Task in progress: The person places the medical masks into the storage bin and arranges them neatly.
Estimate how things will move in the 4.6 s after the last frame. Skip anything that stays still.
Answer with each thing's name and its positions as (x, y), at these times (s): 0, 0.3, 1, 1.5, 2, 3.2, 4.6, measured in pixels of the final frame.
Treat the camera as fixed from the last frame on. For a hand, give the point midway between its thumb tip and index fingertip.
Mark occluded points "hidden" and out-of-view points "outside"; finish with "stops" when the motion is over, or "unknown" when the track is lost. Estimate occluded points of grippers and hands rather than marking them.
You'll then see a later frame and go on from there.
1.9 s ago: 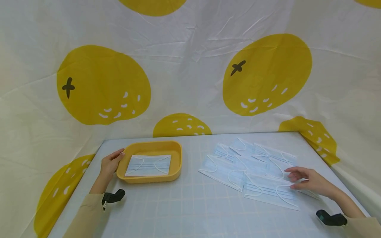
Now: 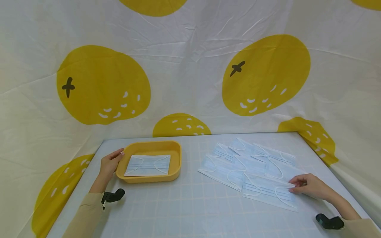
light blue medical mask: (268, 191) (268, 191) (270, 189) (270, 186) (273, 183) (271, 178) (235, 169)
right hand: (291, 189) (291, 189) (295, 183) (294, 180) (296, 176) (295, 169) (255, 160)

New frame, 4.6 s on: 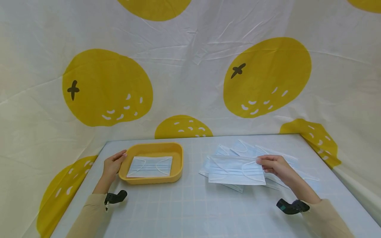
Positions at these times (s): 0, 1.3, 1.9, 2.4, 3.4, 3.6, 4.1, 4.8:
light blue medical mask: (236, 171) (199, 170) (183, 166) (171, 164) (155, 160) (152, 161) (150, 161) (148, 163)
right hand: (257, 162) (220, 160) (205, 157) (192, 154) (174, 151) (171, 151) (166, 151) (161, 154)

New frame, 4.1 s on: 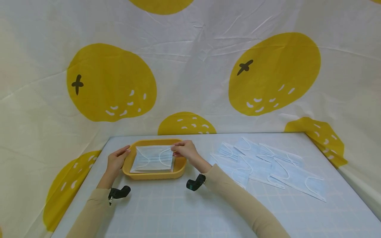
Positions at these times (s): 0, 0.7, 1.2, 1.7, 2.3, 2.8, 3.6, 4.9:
right hand: (170, 149) (165, 151) (164, 153) (165, 155) (167, 154) (171, 153) (179, 151) (214, 154)

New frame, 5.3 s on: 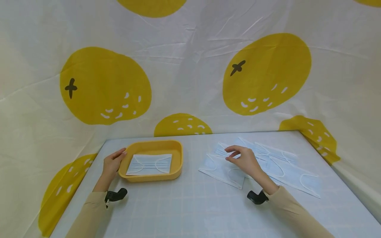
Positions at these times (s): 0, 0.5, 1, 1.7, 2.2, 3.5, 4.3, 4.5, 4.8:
right hand: (225, 156) (242, 157) (258, 162) (282, 165) (293, 166) (316, 173) (316, 176) stops

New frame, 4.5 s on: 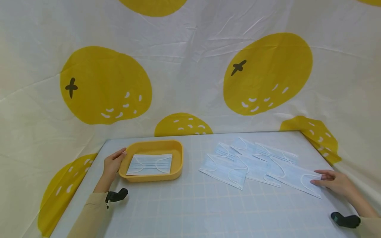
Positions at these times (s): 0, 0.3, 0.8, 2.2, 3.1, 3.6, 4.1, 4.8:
light blue medical mask: (293, 178) (294, 178) (294, 177) (300, 170) (302, 164) (294, 158) (283, 154) (265, 154)
right hand: (318, 176) (320, 177) (323, 175) (333, 167) (334, 163) (327, 156) (316, 152) (293, 151)

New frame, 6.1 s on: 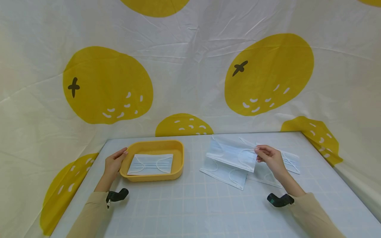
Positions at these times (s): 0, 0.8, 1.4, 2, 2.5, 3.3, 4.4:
light blue medical mask: (232, 154) (210, 155) (196, 155) (181, 153) (169, 156) (155, 159) (150, 163)
right hand: (256, 150) (233, 150) (218, 147) (201, 144) (188, 146) (172, 150) (163, 155)

